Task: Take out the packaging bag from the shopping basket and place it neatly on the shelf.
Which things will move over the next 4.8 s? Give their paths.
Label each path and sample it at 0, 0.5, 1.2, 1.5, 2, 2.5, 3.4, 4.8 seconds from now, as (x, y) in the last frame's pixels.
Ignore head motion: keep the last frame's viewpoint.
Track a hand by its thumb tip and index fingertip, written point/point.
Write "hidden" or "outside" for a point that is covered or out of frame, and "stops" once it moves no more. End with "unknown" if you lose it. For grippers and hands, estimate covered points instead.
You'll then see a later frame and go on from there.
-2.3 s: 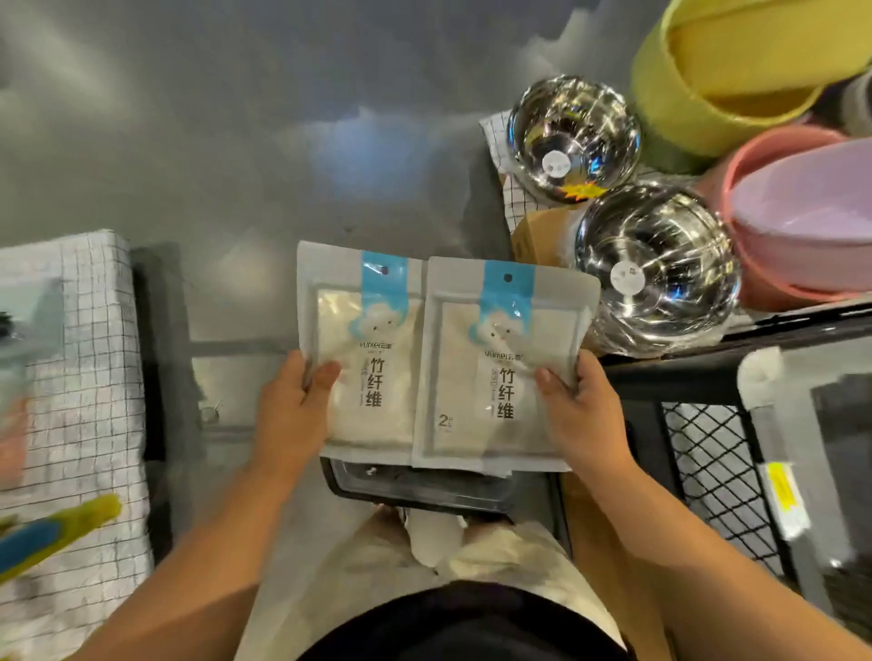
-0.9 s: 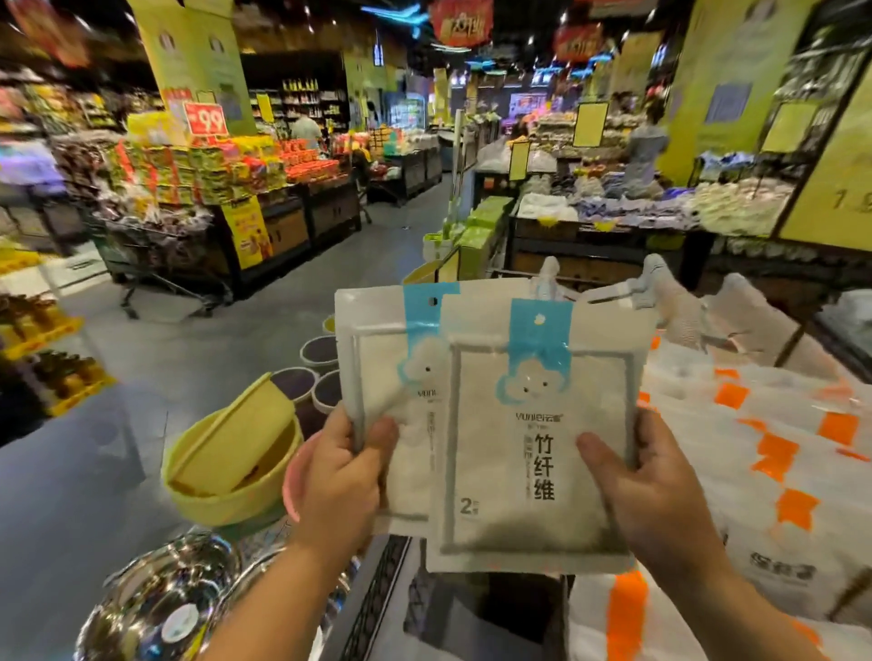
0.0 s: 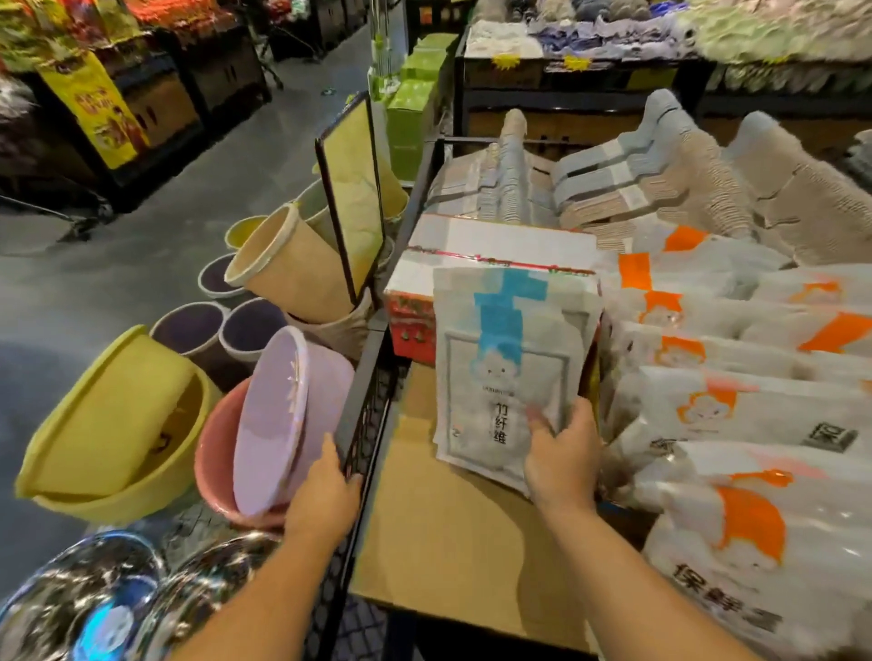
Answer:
left hand: (357, 472)/(325, 431) (341, 479)/(331, 436) (338, 483)/(327, 435) (341, 492)/(332, 469) outside unknown
right hand: (533, 403)/(548, 394) (501, 458)/(491, 387) (485, 611)/(447, 498) (495, 619)/(448, 502) outside outside outside outside

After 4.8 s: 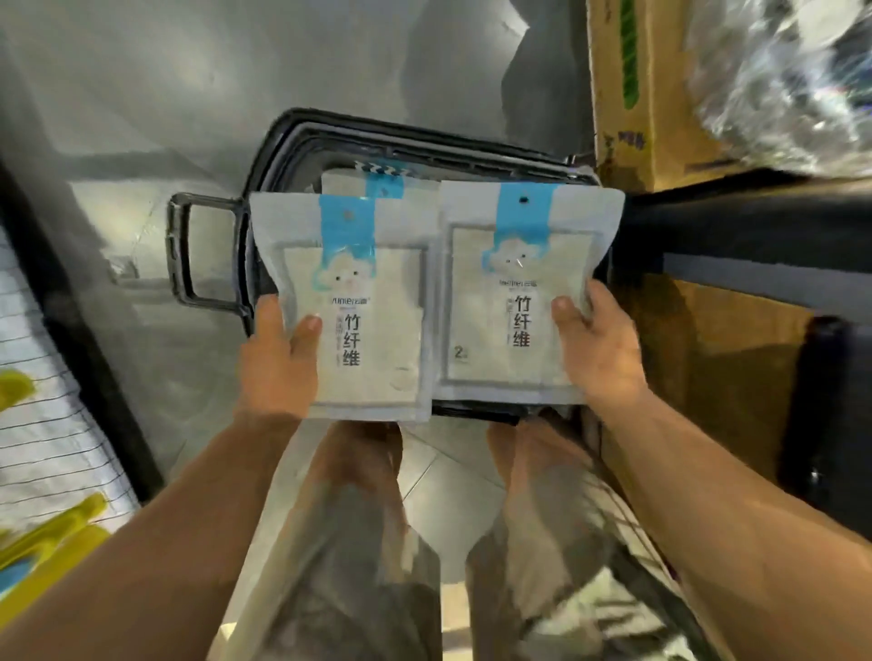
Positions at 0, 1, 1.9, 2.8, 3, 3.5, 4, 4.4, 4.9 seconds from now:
white bamboo-fiber cloth packet with blue tab: (349, 305) hidden hidden hidden hidden outside outside stops

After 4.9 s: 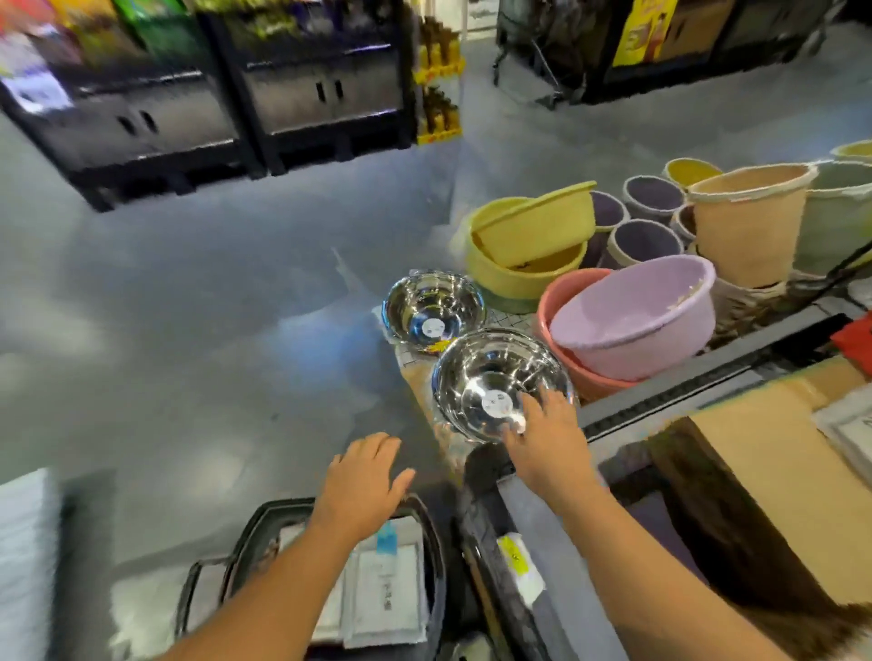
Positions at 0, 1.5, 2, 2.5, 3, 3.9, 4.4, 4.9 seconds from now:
white bamboo-fiber cloth packet with blue tab: (327, 606) (310, 576) (292, 589) (190, 560) (21, 550) outside outside outside
white bamboo-fiber cloth packet with blue tab: (386, 586) (390, 578) (394, 570) (328, 540) (296, 550) outside outside outside
left hand: (407, 471)/(393, 455) (306, 607)/(280, 585) (270, 606)/(263, 611) (166, 575)/(147, 593) outside outside outside (737, 379)/(728, 354)
right hand: (502, 428)/(521, 397) (381, 606)/(406, 566) (394, 576)/(402, 569) (324, 544)/(332, 533) (261, 597)/(285, 560) outside outside outside

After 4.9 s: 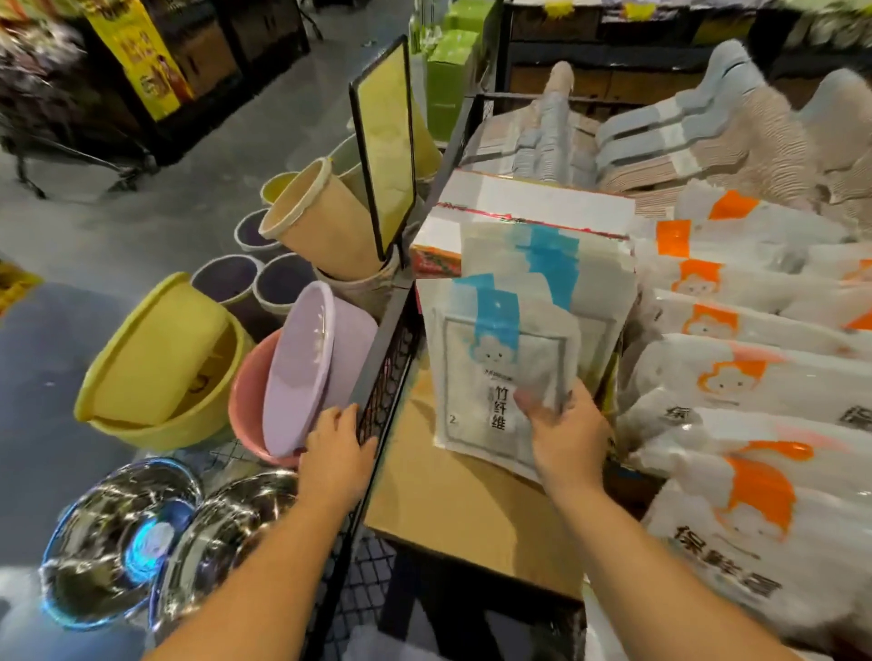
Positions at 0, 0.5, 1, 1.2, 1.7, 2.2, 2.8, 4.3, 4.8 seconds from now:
white bamboo-fiber cloth packet with blue tab: (431, 341) (449, 346) (449, 346) (449, 346) (449, 346) hidden hidden hidden hidden
white bamboo-fiber cloth packet with blue tab: (507, 382) (533, 380) (525, 373) stops
left hand: (372, 436)/(353, 411) (347, 451)/(348, 397) (345, 450)/(348, 397) (347, 452)/(345, 400) outside/(253, 640) outside outside outside unknown
right hand: (516, 387)/(537, 376) (506, 462)/(477, 390) (470, 526)/(450, 458) (482, 564)/(444, 465) (460, 566)/(450, 473) outside outside outside outside

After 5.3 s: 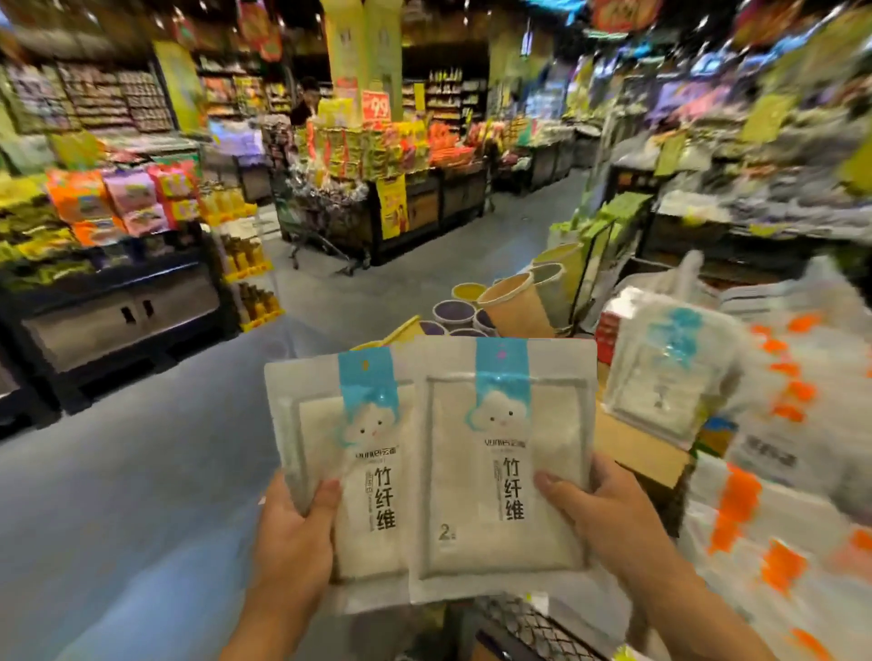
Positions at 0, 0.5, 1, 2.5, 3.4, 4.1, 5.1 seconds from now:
white bamboo-fiber cloth packet with blue tab: (347, 477) (575, 306) hidden hidden hidden hidden hidden
white bamboo-fiber cloth packet with blue tab: (501, 469) (683, 337) (665, 337) (659, 398) (659, 398) hidden hidden
left hand: (333, 473)/(317, 453) (598, 300)/(582, 294) (625, 299)/(631, 311) (551, 400)/(547, 389) (468, 530)/(441, 520) outside outside
right hand: (533, 477)/(537, 454) (716, 352)/(720, 337) (681, 346)/(693, 340) (630, 467)/(607, 427) (598, 445)/(602, 443) (371, 627)/(379, 595) outside

